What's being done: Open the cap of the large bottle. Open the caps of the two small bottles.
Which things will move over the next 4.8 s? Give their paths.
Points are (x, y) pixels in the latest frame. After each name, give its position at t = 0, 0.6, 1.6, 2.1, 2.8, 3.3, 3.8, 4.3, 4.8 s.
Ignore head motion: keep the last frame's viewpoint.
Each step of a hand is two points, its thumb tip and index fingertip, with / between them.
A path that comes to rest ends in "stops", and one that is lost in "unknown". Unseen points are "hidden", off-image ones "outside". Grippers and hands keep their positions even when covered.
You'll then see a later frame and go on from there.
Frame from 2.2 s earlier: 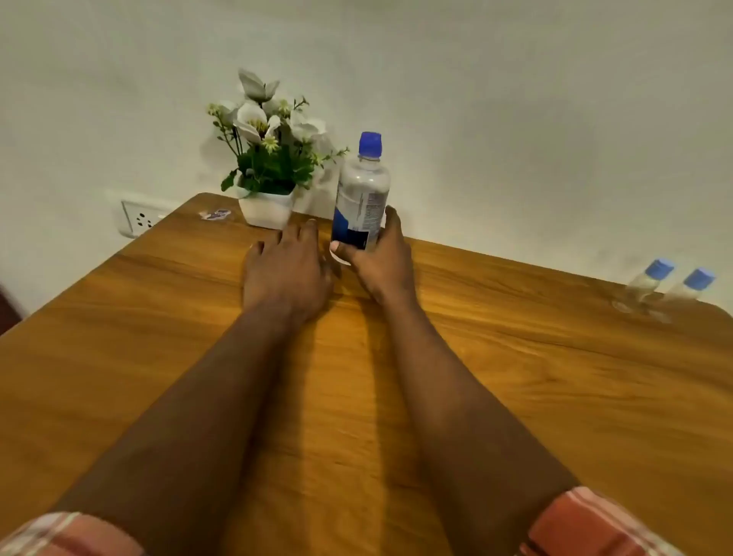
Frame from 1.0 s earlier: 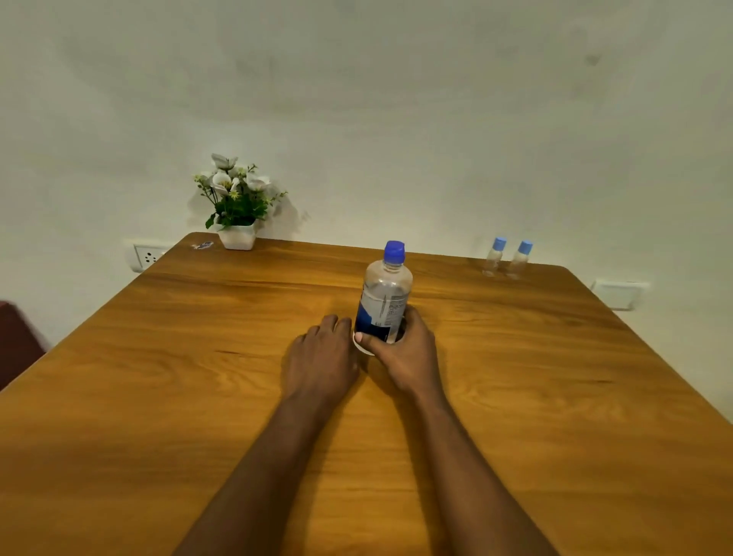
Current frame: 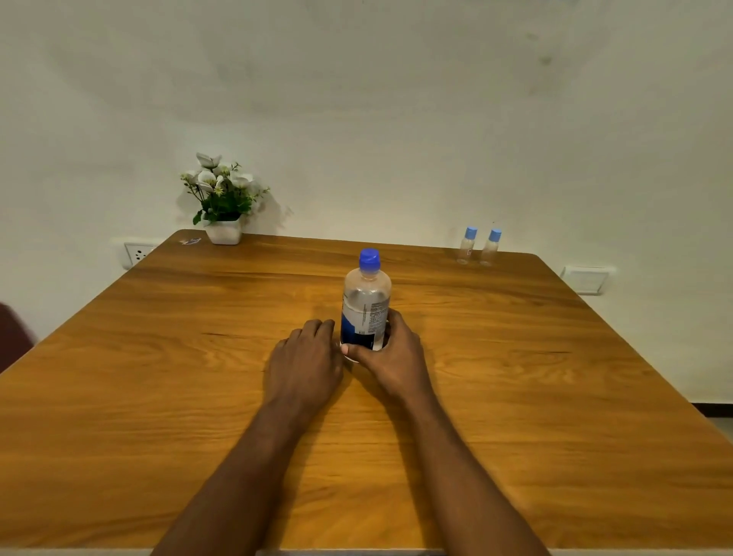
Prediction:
dark blue bottle cap: (370, 260) (371, 259) (373, 263) (385, 258) (394, 314) stops
left hand: (340, 338)/(330, 310) (365, 337)/(331, 287) (373, 331)/(337, 291) (371, 333)/(340, 294) (371, 339)/(343, 299) (371, 348)/(328, 294) (392, 395)/(383, 363) (482, 337)/(475, 322) (488, 279)/(478, 276)
right hand: (341, 348)/(371, 309) (355, 225)/(376, 236) (357, 258)/(374, 253) (388, 266)/(380, 244) (390, 324)/(398, 309) (386, 331)/(406, 297) (420, 351)/(433, 319) (492, 321)/(500, 304) (492, 269)/(505, 256)

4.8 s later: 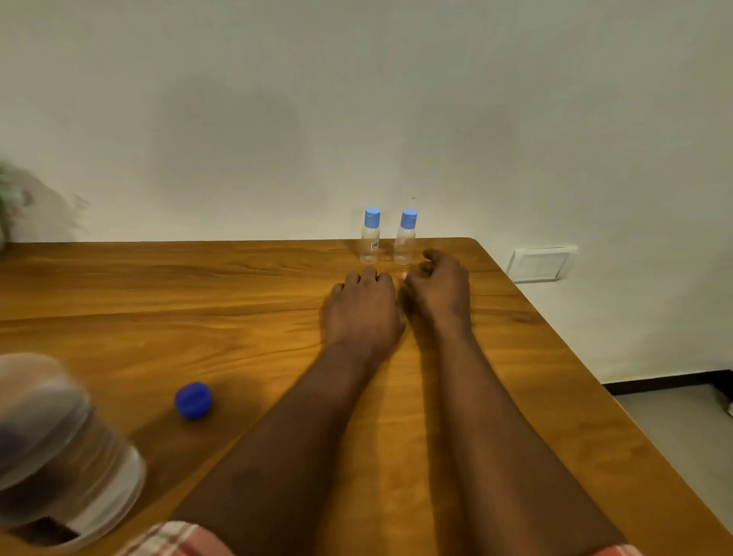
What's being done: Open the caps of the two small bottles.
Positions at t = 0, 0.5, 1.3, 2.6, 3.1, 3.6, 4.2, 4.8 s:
small clear bottle: (404, 245) (406, 245) (356, 398) (285, 482) (291, 487) (292, 486) (295, 482) (308, 484)
small light blue cap: (409, 219) (410, 222) (357, 365) (325, 490) (340, 497) (340, 496) (342, 487) (352, 479)
left hand: (395, 292)/(383, 286) (391, 275)/(382, 273) (336, 425)/(324, 412) (257, 496)/(267, 432) (259, 498)/(267, 422) (257, 496)/(267, 421) (254, 497)/(264, 419) (270, 506)/(289, 460)
right hand: (407, 271)/(427, 248) (400, 256)/(414, 241) (348, 422)/(359, 390) (337, 459)/(331, 451) (355, 450)/(352, 473) (352, 451)/(348, 479) (349, 470)/(343, 456) (354, 493)/(356, 450)

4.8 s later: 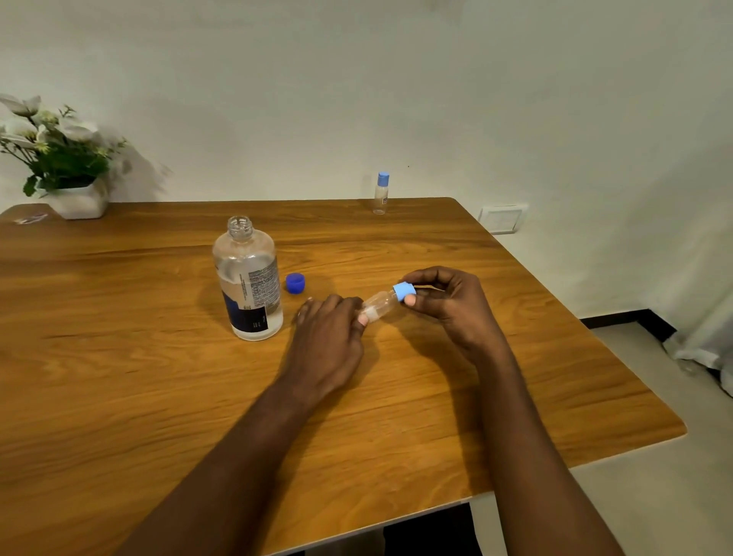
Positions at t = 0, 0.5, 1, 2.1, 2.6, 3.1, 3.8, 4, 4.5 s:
small clear bottle: (378, 305) (386, 318) (389, 278) stops
small light blue cap: (404, 291) (418, 277) (433, 279) (423, 290) stops
small clear bottle with sticker: (380, 199) (380, 199) (380, 199) (380, 199) (380, 199) (380, 199) (381, 198) (385, 201) (422, 232)
small light blue cap: (383, 179) (383, 179) (383, 179) (383, 179) (383, 179) (383, 179) (383, 179) (388, 181) (428, 210)
left hand: (362, 311)/(364, 299) (373, 323)/(374, 291) (384, 297)/(381, 271) (384, 307)/(366, 271) (371, 304)/(359, 273) (363, 264)/(355, 245) (372, 215)/(359, 205) (370, 218)/(359, 206) (361, 248)/(352, 235)
right hand: (404, 301)/(404, 281) (414, 283)/(413, 262) (428, 281)/(435, 251) (426, 295)/(451, 257) (443, 278)/(444, 266) (414, 241)/(418, 233) (375, 210)/(381, 199) (379, 212)/(386, 200) (412, 243)/(418, 235)

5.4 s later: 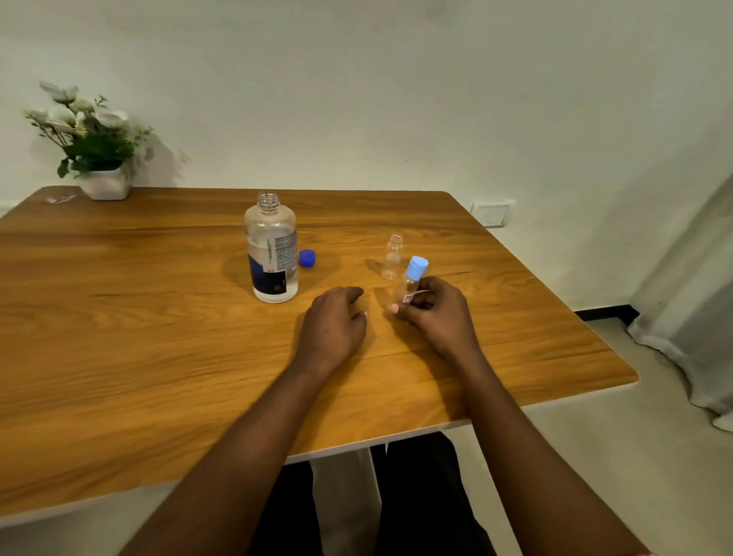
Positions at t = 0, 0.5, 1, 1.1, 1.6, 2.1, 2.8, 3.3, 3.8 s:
small clear bottle with sticker: (407, 293) (359, 279) (362, 288) (362, 287) (361, 290) (362, 291) (371, 291) (372, 290) (363, 286)
small light blue cap: (417, 268) (370, 251) (385, 280) (385, 279) (386, 289) (387, 290) (397, 287) (408, 276) (427, 286)
left hand: (364, 309)/(359, 282) (358, 303)/(346, 278) (346, 302)/(348, 278) (344, 302)/(348, 279) (338, 303)/(345, 275) (341, 303)/(347, 276) (354, 304)/(354, 287) (363, 307)/(362, 288) (366, 305)/(360, 285)
right hand: (389, 309)/(405, 292) (354, 295)/(362, 285) (389, 278)/(383, 286) (387, 283)/(382, 276) (394, 284)/(391, 285) (390, 288)/(389, 287) (396, 295)/(394, 279) (401, 293)/(403, 259) (419, 296)/(438, 265)

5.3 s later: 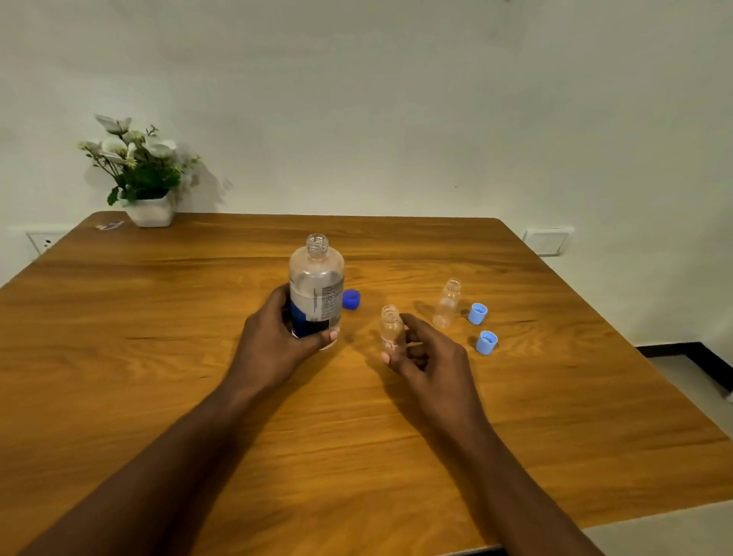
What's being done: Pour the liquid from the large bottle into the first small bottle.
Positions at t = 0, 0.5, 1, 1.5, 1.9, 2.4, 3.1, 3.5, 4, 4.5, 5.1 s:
small clear bottle with sticker: (392, 330) (382, 331) (380, 330) (376, 331) (376, 333) stops
left hand: (337, 334)/(306, 283) (318, 332)/(297, 274) (299, 334)/(298, 274) (290, 329)/(293, 270) (286, 322)/(290, 266) (280, 317)/(286, 263) (277, 312)/(285, 260) (275, 309)/(282, 258) stops
right hand: (385, 350)/(394, 311) (378, 356)/(383, 326) (378, 354)/(382, 322) (376, 358)/(380, 324) (375, 358)/(381, 327) (378, 360)/(382, 327) (380, 364)/(378, 327) (379, 362)/(377, 327) (380, 365)/(379, 330) stops

